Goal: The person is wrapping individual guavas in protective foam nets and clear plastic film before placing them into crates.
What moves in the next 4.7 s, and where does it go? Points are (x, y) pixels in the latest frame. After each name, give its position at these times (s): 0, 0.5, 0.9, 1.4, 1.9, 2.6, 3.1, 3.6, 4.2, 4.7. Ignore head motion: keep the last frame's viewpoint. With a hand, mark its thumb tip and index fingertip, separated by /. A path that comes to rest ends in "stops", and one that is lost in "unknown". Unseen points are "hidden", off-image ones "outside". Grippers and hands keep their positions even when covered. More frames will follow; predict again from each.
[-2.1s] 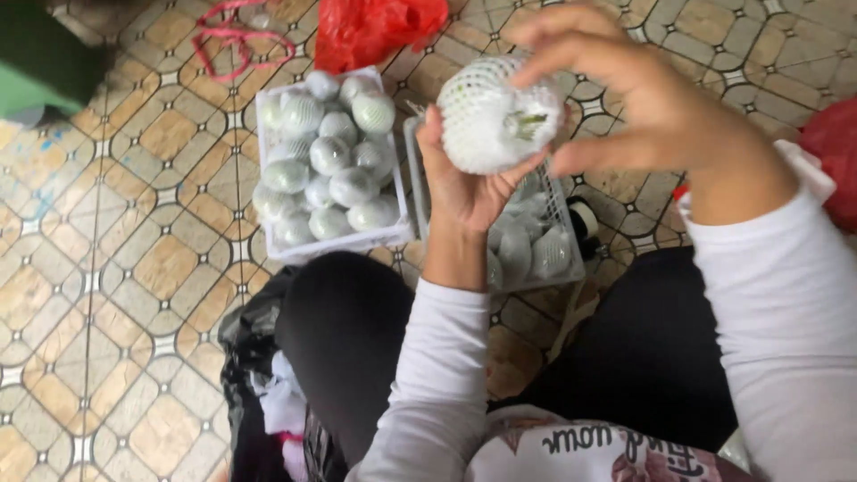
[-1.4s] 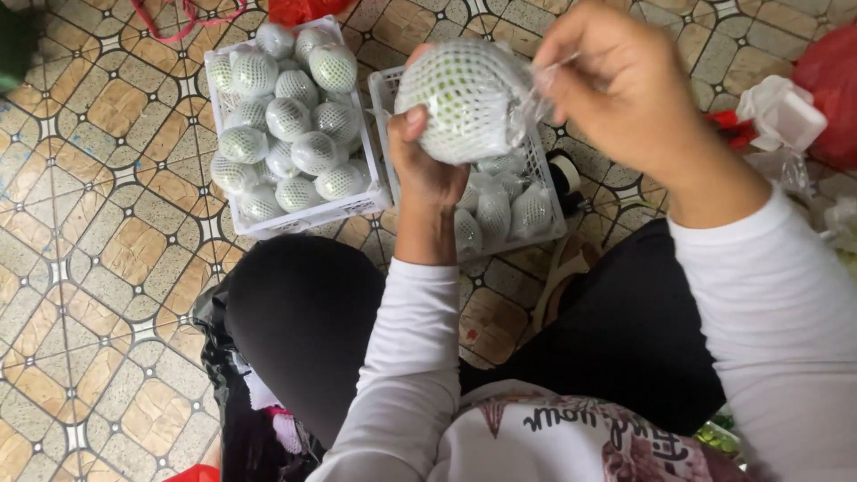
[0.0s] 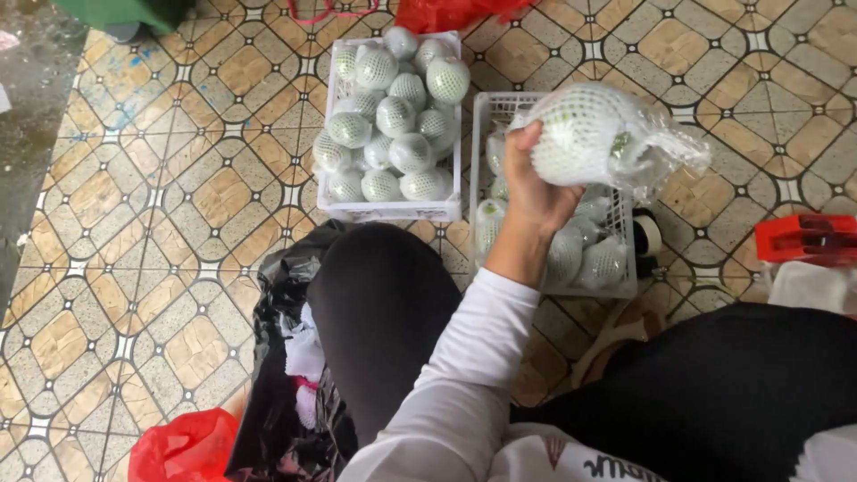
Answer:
round guava in foam net and clear film: (587, 134) (592, 136) (587, 136) (587, 138) (599, 143) (583, 135) (624, 157) (668, 241) (628, 175) (655, 159)
left hand: (537, 111)/(579, 94) (532, 111)/(578, 96) (539, 132)/(576, 92) (534, 139)/(571, 91) (559, 146)/(582, 93) (524, 132)/(563, 98) (585, 128)/(636, 122) (702, 233)/(698, 196) (594, 126)/(603, 154) (584, 128)/(598, 178)

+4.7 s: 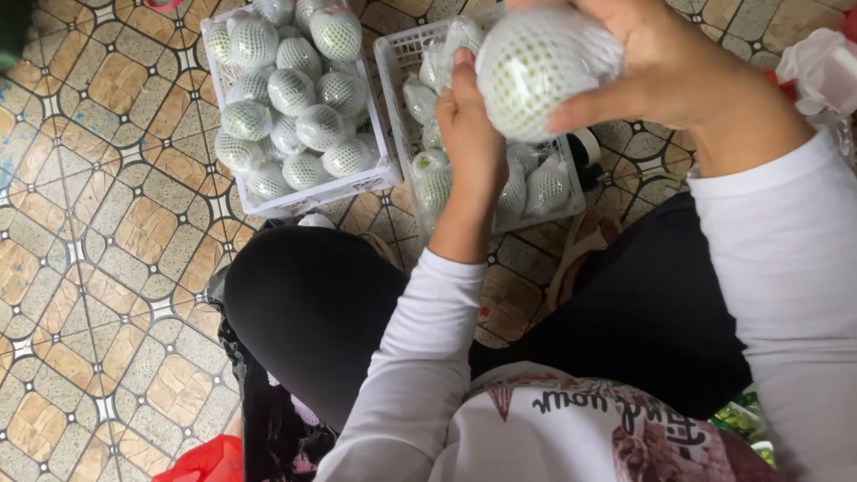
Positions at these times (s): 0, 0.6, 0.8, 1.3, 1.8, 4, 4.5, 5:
round guava in foam net and clear film: (542, 74) (578, 44) (550, 33) (578, 46) (568, 41) (534, 73) (522, 56) (527, 60)
left hand: (463, 58)/(496, 109) (504, 76)/(527, 102) (473, 63)/(507, 100) (509, 93)/(530, 110) (555, 82)/(522, 83) (512, 74)/(528, 43) (498, 64)/(522, 56) (491, 52)/(535, 62)
right hand: (569, 106)/(520, 21) outside/(541, 20) (628, 30)/(538, 10) (575, 3)/(561, 21) outside/(568, 10) unknown

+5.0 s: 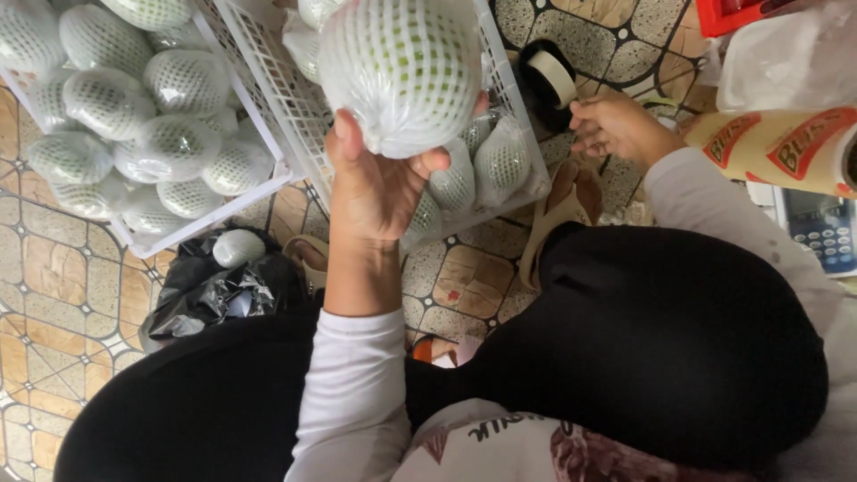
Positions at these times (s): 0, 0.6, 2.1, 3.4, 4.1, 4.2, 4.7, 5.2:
round guava in foam net and clear film: (400, 72) (389, 87) (303, 265) (295, 320) (414, 256) (404, 231) (399, 217) (391, 222)
left hand: (322, 94)/(423, 54) (309, 108)/(412, 62) (261, 346)/(204, 160) (412, 382)/(173, 238) (488, 262)/(345, 182) (479, 268)/(339, 201) (470, 269)/(355, 185) (457, 265)/(328, 176)
right hand: (569, 106)/(572, 128) (570, 133)/(572, 149) (380, 321)/(233, 158) (420, 359)/(331, 236) (510, 215)/(506, 215) (575, 236)/(566, 186) (754, 107)/(651, 173) (669, 160)/(707, 229)

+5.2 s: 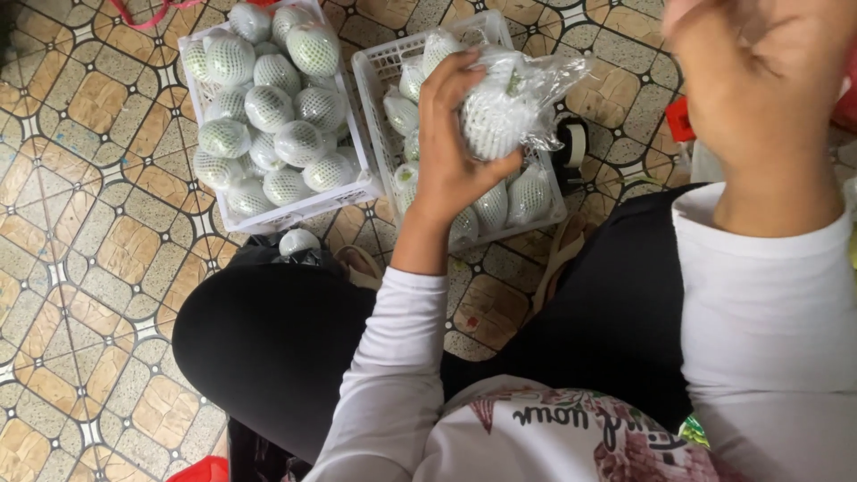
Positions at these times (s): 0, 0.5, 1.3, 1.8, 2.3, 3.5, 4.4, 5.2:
round guava in foam net and clear film: (503, 110) (530, 134) (511, 120) (503, 117) (534, 178) (522, 121) (502, 64) (545, 154)
left hand: (533, 152)/(483, 71) (570, 181)/(503, 54) (537, 142)/(515, 82) (531, 129)/(502, 78) (523, 141)/(530, 143) (441, 120)/(461, 133) (436, 111)/(451, 137) (481, 122)/(489, 133)
right hand: (650, 21)/(662, 19) (538, 91)/(538, 98) (546, 105)/(560, 78) (537, 77)/(574, 82) (491, 114)/(498, 114) (541, 52)/(503, 72) (530, 105)/(531, 2) (650, 185)/(531, 57)

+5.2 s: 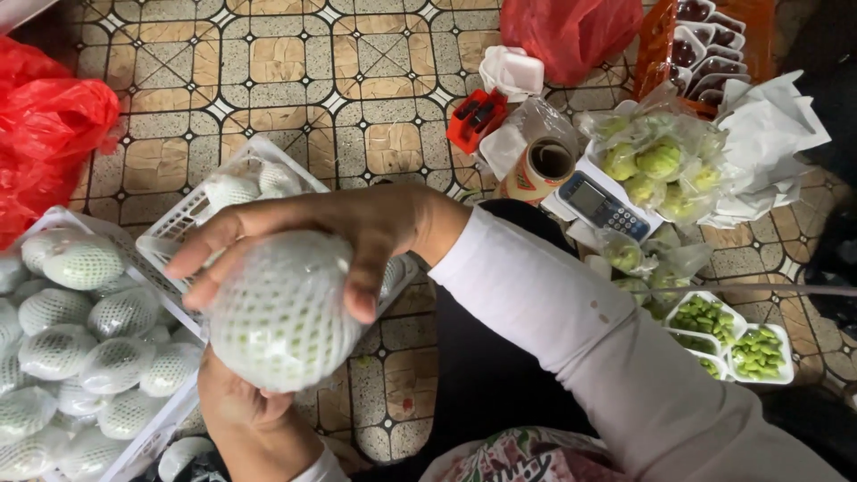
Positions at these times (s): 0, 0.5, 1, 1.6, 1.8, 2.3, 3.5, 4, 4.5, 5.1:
round guava in foam net and clear film: (285, 311) (254, 291) (252, 231) (269, 282) (253, 264) (201, 275) (212, 274) (208, 273) (266, 269) (315, 319)
left hand: (220, 308)/(240, 307) (234, 290)/(234, 287) (236, 293)/(233, 297) (347, 308)/(219, 239) (285, 283)/(234, 236) (155, 308)/(171, 251) (181, 287)/(187, 243) (164, 289)/(190, 242) (265, 287)/(241, 231) (364, 334)/(300, 266)
right hand: (362, 305)/(192, 267) (295, 315)/(201, 257) (274, 169)/(224, 172) (233, 199)/(255, 235) (307, 150)/(316, 149) (404, 216)/(418, 220) (435, 223)/(442, 232) (437, 234)/(450, 239) (375, 217)/(386, 238) (390, 317)/(424, 326)

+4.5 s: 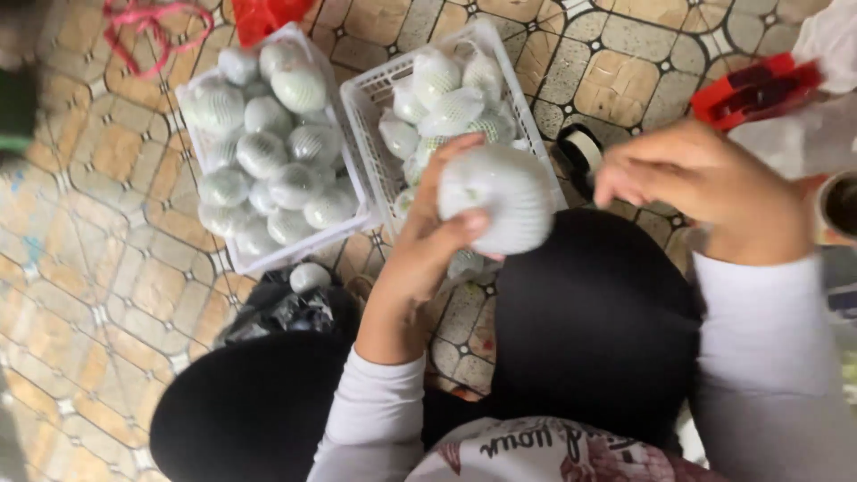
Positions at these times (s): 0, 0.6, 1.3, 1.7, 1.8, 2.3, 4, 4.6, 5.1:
round guava in foam net and clear film: (494, 201) (535, 291) (547, 295) (550, 261) (485, 307) hidden (195, 159) stops
oval guava in foam net and clear film: (435, 76) (435, 76) (435, 76) (435, 76) (435, 76) (435, 76) (400, 37) (395, 145) (405, 160)
left hand: (486, 222)/(480, 141) (572, 335)/(531, 217) (566, 365)/(542, 227) (544, 307)/(531, 217) (532, 271)/(514, 196) (235, 68)/(211, 86) (295, 42)/(417, 10) (317, 187)/(369, 125) (355, 201)/(387, 150)
right hand: (612, 186)/(604, 212) (591, 319)/(619, 346) (598, 272)/(714, 288) (645, 202)/(675, 218) (695, 130)/(710, 152) (621, 55)/(633, 30) (421, 110)/(399, 27) (525, 119)/(539, 121) (488, 159)/(487, 152)

